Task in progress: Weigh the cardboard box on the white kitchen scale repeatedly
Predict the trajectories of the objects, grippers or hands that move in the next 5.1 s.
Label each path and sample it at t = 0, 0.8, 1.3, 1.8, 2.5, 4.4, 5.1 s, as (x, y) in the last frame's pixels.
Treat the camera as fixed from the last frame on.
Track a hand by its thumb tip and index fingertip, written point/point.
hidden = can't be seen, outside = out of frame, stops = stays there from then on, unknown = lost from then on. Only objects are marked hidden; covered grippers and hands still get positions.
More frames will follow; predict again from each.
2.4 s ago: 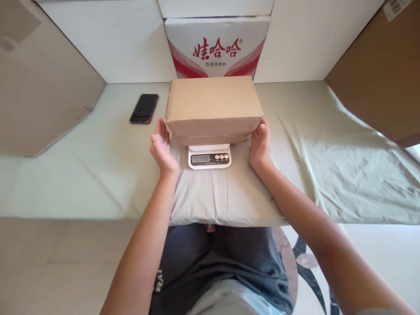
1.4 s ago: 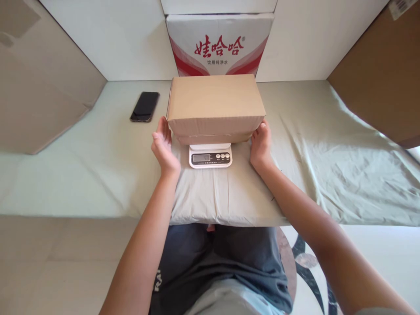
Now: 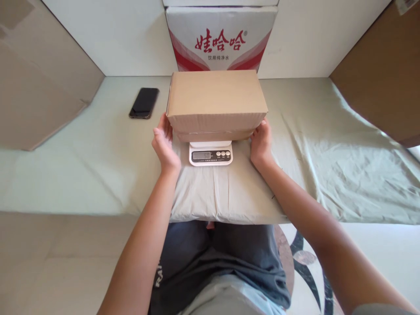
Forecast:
small brown cardboard box: (217, 106) (217, 106) (217, 106) (217, 104) (213, 71) (211, 87) (210, 85)
left hand: (149, 126)/(167, 111) (151, 126)/(168, 111) (152, 126)/(169, 110) (161, 128)/(176, 113) (161, 86)/(181, 87) (170, 89)/(186, 95) (169, 87)/(185, 97)
right hand: (261, 118)/(251, 115) (261, 119)/(251, 114) (262, 122)/(255, 111) (267, 122)/(247, 113) (259, 90)/(246, 73) (243, 95)/(231, 89) (240, 95)/(232, 90)

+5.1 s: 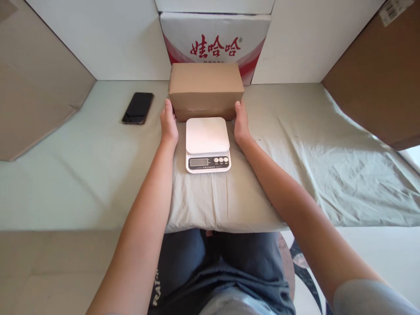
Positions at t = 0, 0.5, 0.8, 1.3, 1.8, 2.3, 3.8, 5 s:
small brown cardboard box: (206, 90) (205, 71) (207, 83) (214, 106) (213, 110) stops
left hand: (163, 93)/(181, 102) (157, 88)/(173, 88) (151, 138)/(163, 114) (153, 142)/(170, 124) (154, 140)/(171, 124) (155, 138)/(172, 125) (149, 135)/(162, 117) (153, 134)/(170, 120)
right hand: (237, 101)/(228, 95) (240, 93)/(240, 74) (256, 131)/(256, 100) (251, 145)/(250, 115) (250, 143)/(247, 117) (249, 141)/(247, 117) (260, 133)/(257, 115) (260, 128)/(253, 119)

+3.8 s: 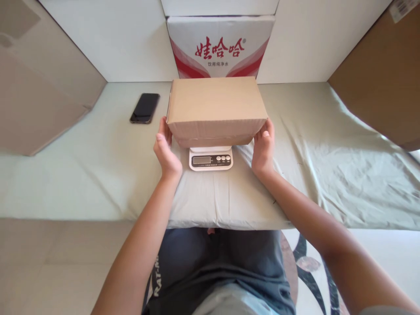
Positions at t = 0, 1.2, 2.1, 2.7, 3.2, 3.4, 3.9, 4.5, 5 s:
right hand: (262, 132)/(260, 114) (262, 127)/(256, 118) (259, 126)/(251, 121) (261, 126)/(254, 119) (261, 125)/(251, 120) (262, 126)/(253, 120) (263, 126)/(254, 120) (262, 127)/(252, 122) (259, 129)/(249, 128)

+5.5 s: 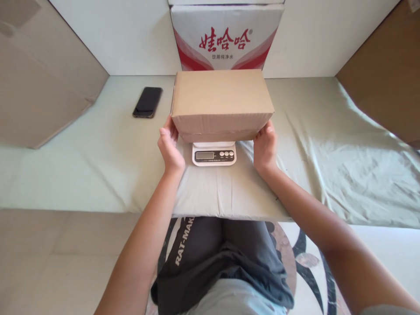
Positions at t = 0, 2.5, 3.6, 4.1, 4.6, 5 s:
small brown cardboard box: (221, 106) (213, 68) (224, 106) stops
left hand: (159, 128)/(176, 112) (162, 82)/(184, 87) (175, 129)/(183, 119) stops
right hand: (266, 126)/(254, 116) (241, 93)/(244, 75) (254, 136)/(257, 114) (257, 134)/(259, 113) (256, 132)/(258, 112) (257, 131)/(258, 110)

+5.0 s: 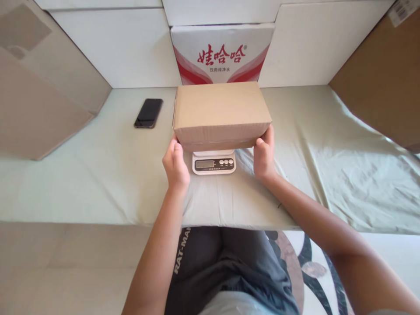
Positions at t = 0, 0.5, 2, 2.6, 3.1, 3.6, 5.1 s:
small brown cardboard box: (222, 116) (221, 116) (221, 115) (211, 84) (213, 95) (212, 95) (218, 117)
left hand: (177, 142)/(182, 130) (159, 142)/(166, 127) (154, 140)/(187, 123) (155, 95)/(188, 91) (159, 99)/(187, 98) (170, 101)/(189, 99) (152, 146)/(185, 127)
right hand: (256, 140)/(256, 119) (261, 137)/(262, 115) (264, 134)/(253, 117) (246, 96)/(241, 82) (246, 99)/(245, 93) (244, 100)/(242, 92) (258, 141)/(251, 120)

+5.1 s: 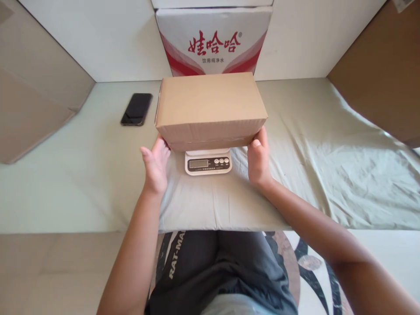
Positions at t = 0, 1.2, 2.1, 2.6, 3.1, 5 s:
small brown cardboard box: (211, 112) (209, 112) (209, 112) (210, 112) (211, 111) (203, 85)
left hand: (135, 146)/(175, 125) (132, 144)/(170, 126) (127, 145)/(163, 122) (144, 145)/(166, 123) (150, 148)/(169, 124) (149, 100)/(172, 89)
right hand: (254, 139)/(247, 115) (264, 129)/(255, 114) (266, 127)/(252, 118) (264, 132)/(256, 113) (260, 134)/(250, 115) (237, 86)/(233, 83)

